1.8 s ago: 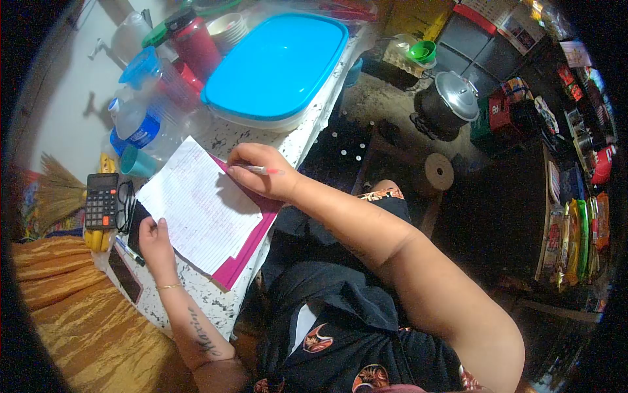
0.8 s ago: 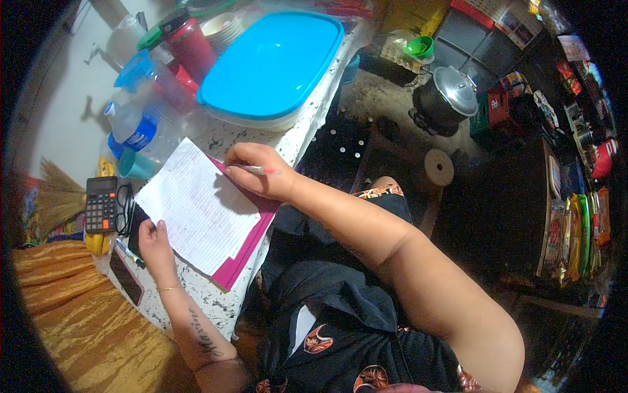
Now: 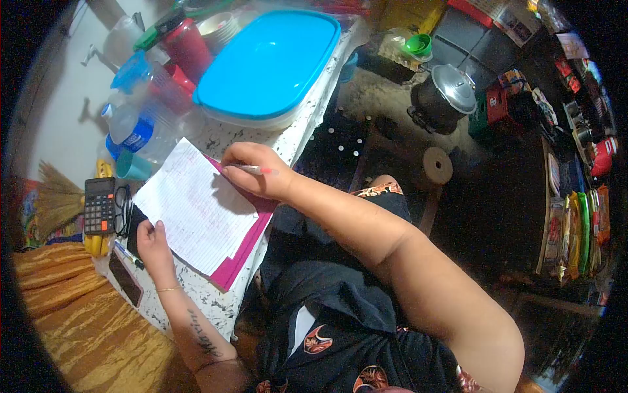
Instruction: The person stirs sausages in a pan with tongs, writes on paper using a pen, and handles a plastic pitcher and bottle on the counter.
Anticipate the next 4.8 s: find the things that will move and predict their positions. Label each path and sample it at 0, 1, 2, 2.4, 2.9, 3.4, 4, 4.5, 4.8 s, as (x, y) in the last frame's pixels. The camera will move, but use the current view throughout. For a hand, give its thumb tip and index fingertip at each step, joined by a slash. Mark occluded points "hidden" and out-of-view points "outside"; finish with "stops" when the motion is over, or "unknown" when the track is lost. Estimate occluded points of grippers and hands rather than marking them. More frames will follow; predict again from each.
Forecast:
red and clear pen: (249, 168) (249, 169) (266, 189) (311, 245) (389, 316) (384, 316) (447, 200) (506, 162) (466, 125)
small pale piece of food: hidden hidden hidden hidden (394, 382) (368, 340) hidden hidden hidden
right hand: (226, 172)/(229, 165) (226, 173)/(228, 166) (237, 187)/(240, 180) (263, 280)/(254, 274) (403, 380)/(303, 388) (434, 343)/outside (444, 186)/(438, 189) (503, 151)/(497, 150) (457, 123)/(453, 123)

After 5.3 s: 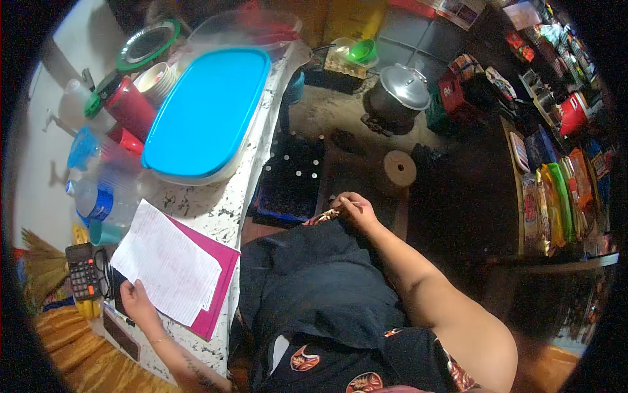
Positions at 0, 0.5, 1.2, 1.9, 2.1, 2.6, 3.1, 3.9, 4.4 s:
red and clear pen: (345, 208) (332, 213) (320, 237) (227, 272) (204, 311) (210, 304) (193, 234) (197, 237) (197, 237)
lined sheet of paper: (167, 261) (167, 261) (168, 260) (162, 266) (151, 271) (139, 269) (137, 270) (145, 270) (155, 272)
magenta notebook: (221, 261) (221, 261) (221, 261) (221, 261) (203, 301) stops
left hand: (137, 282)/(136, 282) (136, 283)/(134, 282) (139, 282)/(135, 280) (136, 281)/(131, 283) (126, 286)/(122, 289) (118, 291)/(116, 289) (116, 292)/(111, 284) (126, 287)/(116, 284) (136, 283)/(119, 278)
right hand: (343, 197)/(339, 199) (333, 210)/(334, 206) (323, 241)/(314, 230) (219, 272)/(209, 259) (205, 320)/(187, 314) (212, 310)/(194, 309) (184, 253)/(179, 232) (190, 250)/(183, 237) (192, 254)/(185, 241)

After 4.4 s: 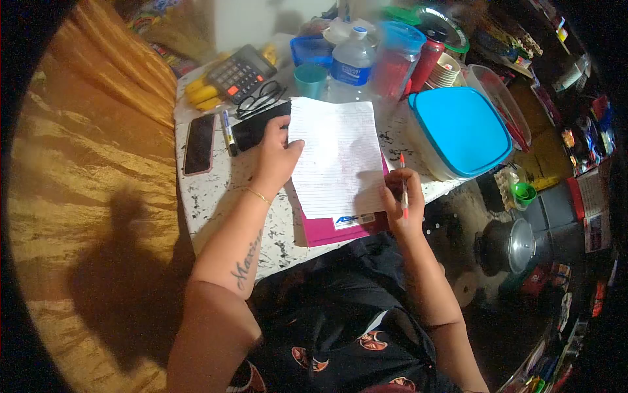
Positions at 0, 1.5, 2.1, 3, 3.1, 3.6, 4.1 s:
red and clear pen: (404, 187) (359, 246) (357, 249) (423, 239) (428, 252) (428, 253) (415, 250)
lined sheet of paper: (337, 159) (210, 160) (216, 166) (245, 178) (275, 182) (321, 197) (320, 192)
magenta notebook: (345, 226) (352, 183) (345, 186) (358, 201) (369, 201) (397, 185) (397, 183)
left hand: (301, 142)/(290, 121) (188, 167)/(191, 143) (185, 164)/(193, 146) (221, 172)/(222, 153) (242, 180)/(238, 162) (283, 179)/(271, 158) (285, 174)/(271, 153)
right hand: (384, 188)/(393, 177) (347, 242)/(346, 232) (335, 250)/(341, 239) (408, 213)/(409, 211) (421, 214)/(420, 211) (409, 216)/(426, 213) (399, 216)/(410, 202)

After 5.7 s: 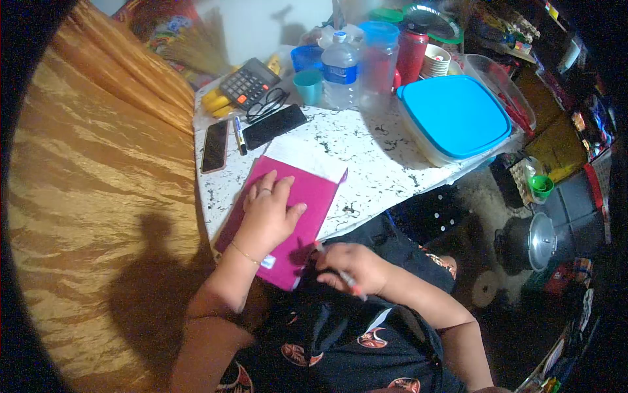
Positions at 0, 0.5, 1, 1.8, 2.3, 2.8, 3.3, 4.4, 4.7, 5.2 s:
red and clear pen: (342, 274) (370, 238) (376, 246) (292, 183) (286, 204) stops
lined sheet of paper: (306, 157) (319, 172) (332, 168) stops
magenta notebook: (280, 218) (267, 197) stops
clear plastic pitcher with blue lid: (378, 64) (378, 64) (378, 64) (378, 64) (378, 64) (378, 64) (378, 64) (397, 123) (417, 163) (427, 187)
left hand: (299, 204)/(288, 177) (300, 240)/(305, 204) (337, 249)/(342, 219) (275, 198)/(267, 182) (341, 191)/(339, 173) (343, 97)/(323, 73) (371, 55)/(345, 26) (420, 144)/(403, 90) (429, 183)/(418, 121) (422, 198)/(435, 151)
right hand: (324, 279)/(325, 269) (354, 230)/(350, 216) (347, 242)/(352, 229) (390, 211)/(397, 201) (398, 261)/(399, 258) (425, 250)/(420, 250) (427, 250)/(423, 255) (441, 191)/(462, 160) (425, 177)/(439, 127) (446, 227)/(459, 198)

